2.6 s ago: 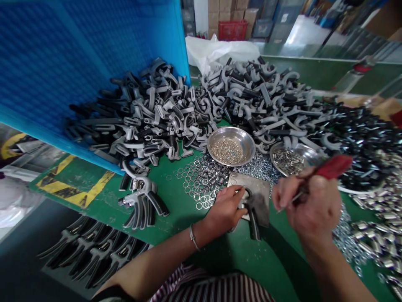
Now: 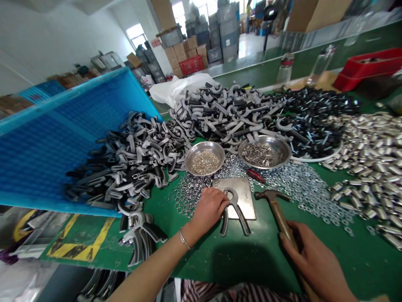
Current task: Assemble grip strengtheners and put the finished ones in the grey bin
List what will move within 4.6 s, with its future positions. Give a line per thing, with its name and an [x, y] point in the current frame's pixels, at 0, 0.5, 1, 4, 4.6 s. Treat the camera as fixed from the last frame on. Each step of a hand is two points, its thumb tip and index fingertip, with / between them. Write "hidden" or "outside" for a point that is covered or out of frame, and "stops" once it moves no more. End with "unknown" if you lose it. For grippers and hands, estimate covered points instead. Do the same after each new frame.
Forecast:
wooden-handled claw hammer: [284, 228] [287, 225] hidden [268, 225] [268, 225]
grey and black grip strengthener: [233, 209] [236, 207] hidden [140, 222] [140, 222]
grey and black slotted grip handle: hidden hidden hidden [183, 195] [235, 179]
silver metal spring: hidden hidden hidden [333, 160] [256, 188]
left hand: [229, 202]/[227, 202] [226, 209]/[234, 204] unknown

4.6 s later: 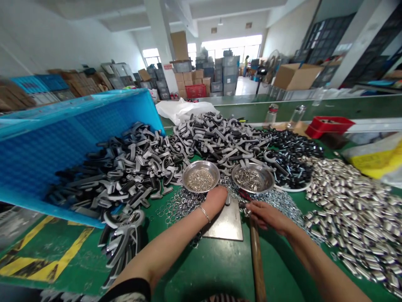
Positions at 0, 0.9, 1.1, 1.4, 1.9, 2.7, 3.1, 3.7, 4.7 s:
grey and black slotted grip handle: [227, 199] [231, 201] [231, 200] [226, 191] [205, 221] [213, 237] [211, 225] [203, 259] [200, 219]
silver metal spring: [246, 209] [206, 265] [204, 261] [202, 246] [221, 227] [225, 229] [223, 223] [202, 242] [199, 214]
left hand: [222, 193]/[224, 195] [226, 195]/[227, 197] [225, 193]/[227, 194] [224, 191]/[225, 188] [218, 225]/[218, 222] [217, 244]/[218, 231] [209, 232]/[212, 217] [203, 255]/[209, 248] [204, 213]/[206, 215]
right hand: [246, 203]/[252, 210] [210, 264]/[207, 267] [209, 257]/[206, 260] [204, 245]/[203, 248] [226, 220]/[226, 226] [227, 226]/[225, 228] [222, 222]/[224, 219] [202, 231]/[202, 235] [210, 221]/[210, 226]

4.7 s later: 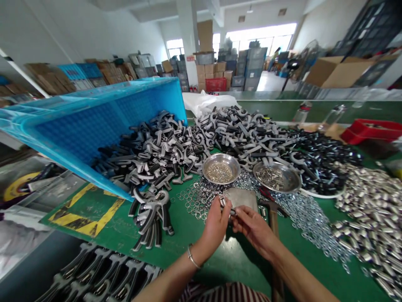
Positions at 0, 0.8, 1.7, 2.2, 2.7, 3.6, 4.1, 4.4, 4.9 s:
grey and black slotted grip handle: [224, 207] [236, 199] hidden hidden [237, 212] [232, 226] [229, 224] [232, 222] [232, 218]
silver metal spring: [223, 202] [230, 189] hidden hidden hidden [231, 220] [228, 218] [230, 217] [229, 209]
black adjustment knob screw: hidden [319, 182] hidden hidden hidden [240, 235] [236, 232] [238, 230] [241, 228]
left hand: [229, 202]/[230, 204] [242, 191]/[240, 198] unknown
right hand: [236, 210]/[234, 215] [313, 181]/[310, 181] unknown

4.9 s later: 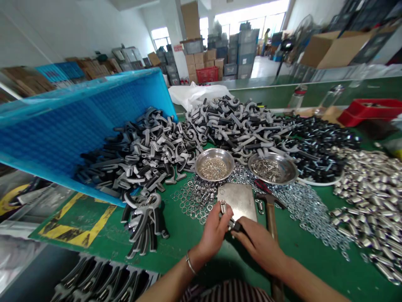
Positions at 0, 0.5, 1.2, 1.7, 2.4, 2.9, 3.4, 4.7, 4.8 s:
wooden-handled claw hammer: [272, 226] [272, 226] [272, 226] [273, 228] [278, 226] [279, 211] [276, 201] [275, 213] [275, 213]
grey and black slotted grip handle: [226, 216] [231, 216] [238, 202] [235, 196] [232, 196] [234, 198] [234, 196] hidden hidden
silver metal spring: [223, 207] [230, 208] [243, 192] [243, 190] [241, 191] [240, 192] [241, 191] hidden hidden
black adjustment knob screw: [236, 226] [240, 224] [238, 209] [238, 205] [238, 205] [236, 205] hidden hidden hidden
left hand: [228, 209]/[230, 213] [237, 212]/[235, 218] [246, 199]/[242, 196] unknown
right hand: [232, 232]/[236, 234] [240, 226]/[238, 226] [258, 217]/[255, 216] [272, 231]/[273, 217] [279, 222]/[276, 215] [284, 218]/[277, 204] [279, 213]/[269, 191] unknown

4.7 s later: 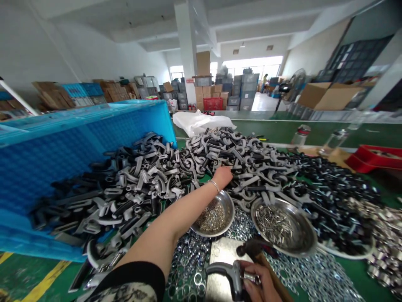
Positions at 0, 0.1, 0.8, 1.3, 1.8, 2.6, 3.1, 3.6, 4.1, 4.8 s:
grey and black slotted grip handle: hidden hidden outside outside outside outside [242, 292] [242, 292] [243, 293] [243, 290]
grey and black hooked grip handle: hidden [226, 168] outside outside outside outside outside stops
silver metal spring: hidden hidden [249, 297] outside outside outside [242, 269] [242, 269] [242, 269] hidden
left hand: [228, 174]/[229, 176] [224, 173]/[228, 173] outside/[218, 296] outside outside outside [250, 255]/[242, 248] [270, 221]/[268, 222] [241, 268]/[237, 267] [239, 279]/[234, 273]

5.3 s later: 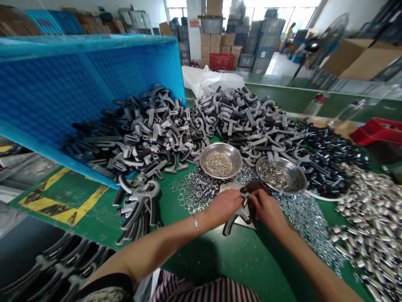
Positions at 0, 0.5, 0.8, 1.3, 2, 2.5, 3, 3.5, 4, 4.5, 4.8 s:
red-handled screwdriver: [262, 189] [262, 189] [262, 189] [262, 189] [262, 189] [265, 185] [254, 187] [240, 177] [257, 184] [262, 194] [262, 204]
wooden-handled claw hammer: [276, 218] [280, 214] [286, 223] [270, 227] [296, 239] stops
grey and black hooked grip handle: [230, 221] [232, 217] [233, 213] [232, 209] [229, 203] [227, 205] [226, 204] [226, 203] [226, 203] [227, 210] [227, 210]
silver metal spring: hidden [245, 204] [245, 204] [241, 200] [236, 195] [235, 194] stops
left hand: [242, 207]/[239, 206] [239, 217]/[242, 207] [239, 220]/[242, 205] [238, 219]/[234, 190] [235, 213]/[234, 198] [233, 213]/[230, 196] [234, 213]/[230, 197] [234, 212]/[230, 197] [234, 212]/[231, 196] [217, 203]/[212, 208] [213, 164]/[213, 166]
right hand: [250, 196]/[251, 200] [262, 200]/[265, 198] [270, 210]/[269, 211] [257, 218]/[258, 223] [266, 197]/[261, 192] [259, 185]/[259, 186] [246, 186]/[248, 188] [237, 179]/[237, 181] [249, 187]/[251, 189] [263, 196]/[267, 198] [234, 174]/[235, 175]

